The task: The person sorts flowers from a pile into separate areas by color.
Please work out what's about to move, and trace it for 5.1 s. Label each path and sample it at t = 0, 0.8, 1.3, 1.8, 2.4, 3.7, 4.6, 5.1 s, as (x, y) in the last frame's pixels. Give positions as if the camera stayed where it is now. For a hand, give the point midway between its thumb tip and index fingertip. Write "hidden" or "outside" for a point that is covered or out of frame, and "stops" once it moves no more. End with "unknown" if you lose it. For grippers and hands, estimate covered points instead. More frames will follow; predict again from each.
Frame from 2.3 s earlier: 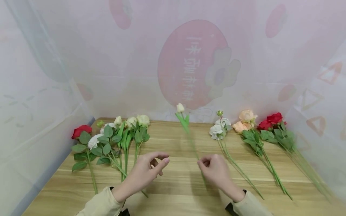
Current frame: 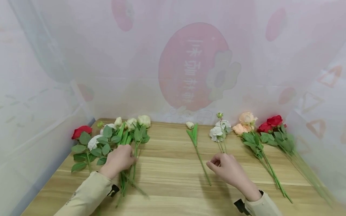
cream rose: (138, 143) (142, 127) (160, 143) (159, 142) (171, 146) (164, 150) stops
white double-bloom flower with green bud: (106, 151) (106, 151) (106, 151) (106, 151) (106, 151) (106, 151) (109, 147) (105, 138)
left hand: (129, 159) (145, 144) (164, 162) (159, 156) (148, 154) (127, 158) (110, 161) (101, 150)
right hand: (203, 164) (192, 162) (165, 176) (166, 168) (177, 163) (193, 163) (202, 162) (202, 162)

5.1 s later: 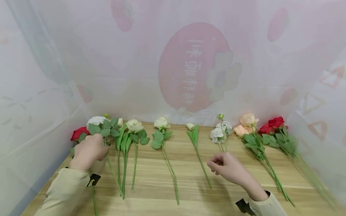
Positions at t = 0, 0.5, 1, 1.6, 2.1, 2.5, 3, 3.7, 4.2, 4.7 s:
white double-bloom flower with green bud: (103, 141) (114, 131) (154, 145) (161, 144) (200, 137) (233, 137) (233, 144) (234, 151) stops
left hand: (100, 152) (110, 144) (154, 157) (162, 164) (155, 155) (142, 149) (138, 147) (128, 149) (114, 153) (112, 160)
right hand: (202, 164) (201, 165) (180, 173) (165, 188) (201, 166) (233, 160) (237, 168) (236, 169) (233, 160) (212, 159)

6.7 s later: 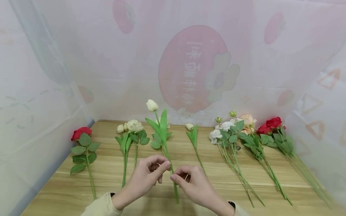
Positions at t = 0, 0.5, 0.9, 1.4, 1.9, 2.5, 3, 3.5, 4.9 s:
white tulip: (163, 143) (204, 138) (205, 144) (203, 144) (204, 147) stops
white tulip: (125, 152) (125, 152) (125, 152) (125, 152) (125, 152) (125, 152) (122, 151) (119, 139) (173, 140)
left hand: (165, 164) (152, 155) (150, 157) (150, 160) (126, 154) (120, 160) (113, 165) (112, 152) (163, 161)
right hand: (168, 177) (198, 156) (204, 161) (203, 161) (202, 161) (200, 159) (199, 157) (199, 150) (174, 175)

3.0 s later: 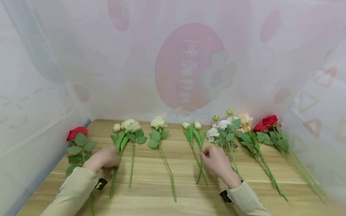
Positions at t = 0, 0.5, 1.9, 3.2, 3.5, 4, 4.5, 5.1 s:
white tulip: (118, 150) (115, 138) (170, 138) (196, 144) (194, 146) stops
left hand: (110, 164) (109, 152) (160, 160) (148, 158) (146, 159) (127, 160) (128, 163) (125, 162)
right hand: (197, 156) (196, 149) (171, 174) (201, 164) (199, 169) (197, 169) stops

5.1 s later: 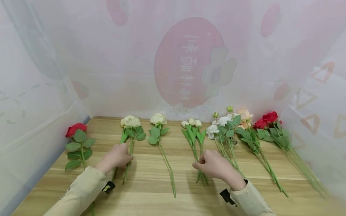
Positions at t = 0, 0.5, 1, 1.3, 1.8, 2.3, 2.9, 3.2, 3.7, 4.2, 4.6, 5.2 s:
cream rose: (132, 142) (139, 128) (161, 132) (174, 139) (177, 140) (165, 144) (159, 143) stops
left hand: (125, 159) (135, 149) (158, 159) (167, 172) (154, 170) (134, 159) (132, 160) (132, 161) (130, 160) (130, 159) (127, 156) (115, 155)
right hand: (195, 166) (191, 162) (172, 158) (166, 160) (168, 158) (162, 151) (158, 152) (155, 153) (160, 150) (187, 159) (197, 168) (200, 166)

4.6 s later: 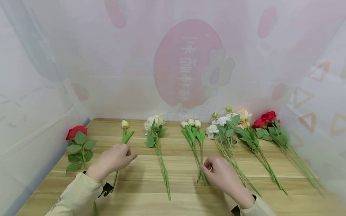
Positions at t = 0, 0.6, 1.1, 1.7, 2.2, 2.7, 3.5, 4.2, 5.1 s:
pale yellow tulip: (124, 143) (124, 143) (124, 143) (125, 147) (125, 145) (141, 131) (186, 153) (195, 145) (198, 140)
left hand: (128, 157) (116, 157) (116, 158) (115, 160) (113, 154) (136, 147) (182, 171) (174, 172) (145, 165)
right hand: (197, 168) (200, 166) (200, 167) (200, 167) (200, 167) (196, 166) (184, 157) (190, 151) (196, 141)

